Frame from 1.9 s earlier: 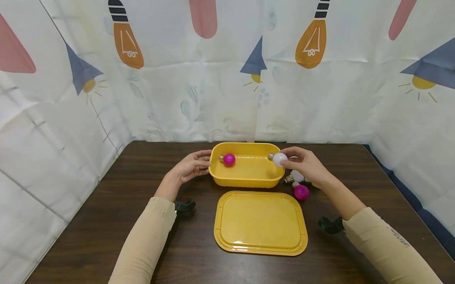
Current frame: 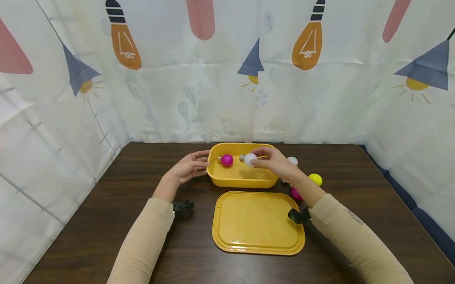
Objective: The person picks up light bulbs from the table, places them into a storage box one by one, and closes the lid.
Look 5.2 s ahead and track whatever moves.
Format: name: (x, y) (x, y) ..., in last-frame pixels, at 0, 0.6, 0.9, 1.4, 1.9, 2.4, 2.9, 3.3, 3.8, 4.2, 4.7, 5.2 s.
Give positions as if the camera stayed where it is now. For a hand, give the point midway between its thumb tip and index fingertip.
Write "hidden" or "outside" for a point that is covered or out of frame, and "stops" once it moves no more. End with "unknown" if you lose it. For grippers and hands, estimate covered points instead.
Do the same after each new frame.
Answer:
white light bulb: (250, 160) (242, 161) (240, 161) (236, 162) (233, 163) (229, 166) (227, 167) (227, 169) (225, 171) (224, 172) (222, 175) (222, 175)
right hand: (244, 159) (237, 160) (235, 160) (230, 162) (227, 163) (223, 165) (220, 167) (219, 168) stops

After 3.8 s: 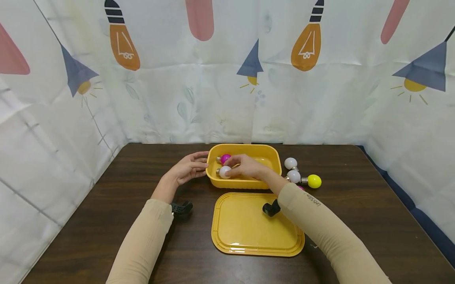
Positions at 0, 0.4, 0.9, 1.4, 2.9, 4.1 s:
right hand: (217, 172) (215, 174) (216, 174) (217, 172) (232, 167) (250, 163)

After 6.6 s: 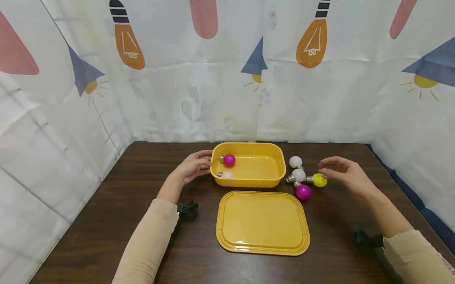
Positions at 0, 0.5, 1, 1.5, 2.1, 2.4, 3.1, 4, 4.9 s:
right hand: (317, 169) (320, 168) (320, 171) (316, 176) (313, 178) (312, 179) (313, 179) (318, 175) (318, 170)

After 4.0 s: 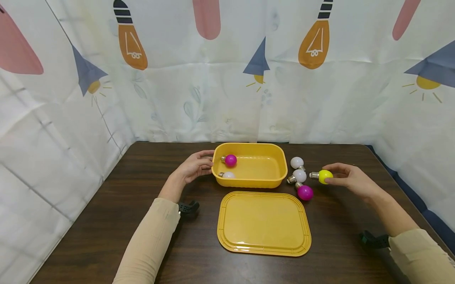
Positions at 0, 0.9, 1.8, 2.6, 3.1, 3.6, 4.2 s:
yellow light bulb: (323, 177) (323, 172) (321, 168) (316, 164) (311, 161) (306, 161) (301, 160)
right hand: (320, 175) (320, 171) (318, 166) (313, 163) (308, 160) (303, 159) (297, 158)

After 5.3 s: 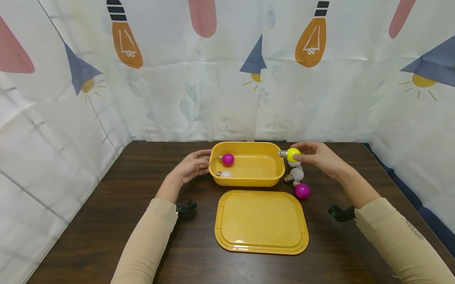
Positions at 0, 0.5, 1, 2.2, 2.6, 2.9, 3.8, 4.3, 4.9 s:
yellow light bulb: (291, 155) (288, 154) (285, 154) (276, 155) (273, 155) (270, 156) (261, 157) (256, 158) (249, 159)
right hand: (288, 152) (285, 152) (281, 152) (271, 153) (269, 153) (266, 154) (256, 155) (250, 156) (244, 158)

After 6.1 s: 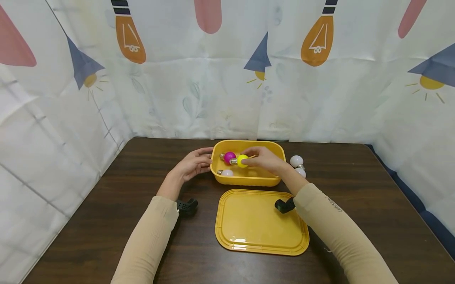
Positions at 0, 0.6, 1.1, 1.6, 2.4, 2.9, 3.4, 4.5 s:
right hand: (234, 160) (232, 160) (231, 161) (229, 163) (228, 165) (231, 163) (236, 161) (245, 156)

